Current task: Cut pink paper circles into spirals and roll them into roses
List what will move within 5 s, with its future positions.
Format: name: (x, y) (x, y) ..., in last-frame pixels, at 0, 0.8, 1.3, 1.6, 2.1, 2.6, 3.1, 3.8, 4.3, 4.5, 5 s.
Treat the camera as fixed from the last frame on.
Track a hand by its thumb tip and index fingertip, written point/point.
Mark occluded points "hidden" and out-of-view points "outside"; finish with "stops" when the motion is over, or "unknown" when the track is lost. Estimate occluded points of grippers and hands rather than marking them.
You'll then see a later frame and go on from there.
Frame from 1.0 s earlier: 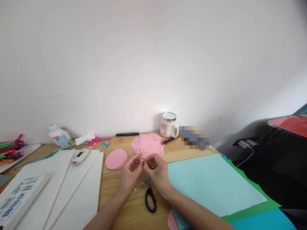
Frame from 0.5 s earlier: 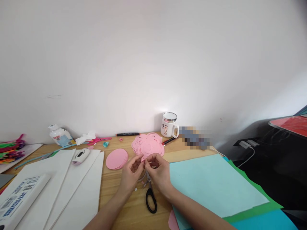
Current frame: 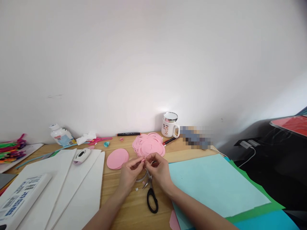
black-handled scissors: (152, 194) (152, 194) (152, 194) (152, 194) (150, 186) (143, 187) (159, 171) (148, 171) (162, 170) (163, 176) (162, 175)
white tape roll: (141, 177) (134, 174) (130, 161) (129, 162) (130, 164) (129, 164) (130, 164) (132, 165) (135, 169) (135, 173) (135, 173)
small rolled pink paper piece: (143, 160) (133, 154) (126, 151) (125, 151) (122, 150) (120, 151) (122, 151) (126, 152) (129, 153) (133, 155) (134, 159)
left hand: (145, 162)/(146, 157) (134, 157)/(136, 153) (128, 153)/(128, 149) (127, 153)/(127, 148) (124, 152)/(124, 147) (122, 151)/(122, 148) (123, 152)/(123, 148) (127, 155)/(127, 151) (130, 157)/(132, 152) (132, 159)/(136, 155) (134, 162)/(138, 158)
right hand: (145, 161)/(147, 161) (139, 175)/(137, 175) (131, 160)/(136, 153) (132, 163)/(131, 153) (153, 199)/(148, 177) (151, 188)/(143, 186) (153, 178)/(149, 163) (142, 177)/(144, 173) (166, 171)/(159, 160) (171, 178)/(159, 169) (153, 166)/(152, 167)

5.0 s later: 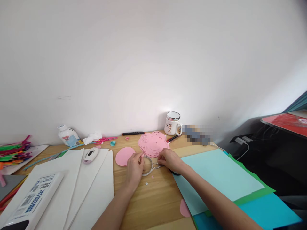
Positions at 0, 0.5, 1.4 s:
small rolled pink paper piece: (142, 155) (144, 153) (151, 158)
left hand: (143, 157)/(146, 154) (146, 152)/(146, 150) (153, 159)/(156, 157)
right hand: (160, 162)/(159, 163) (159, 161)/(159, 164) (153, 160)/(155, 163)

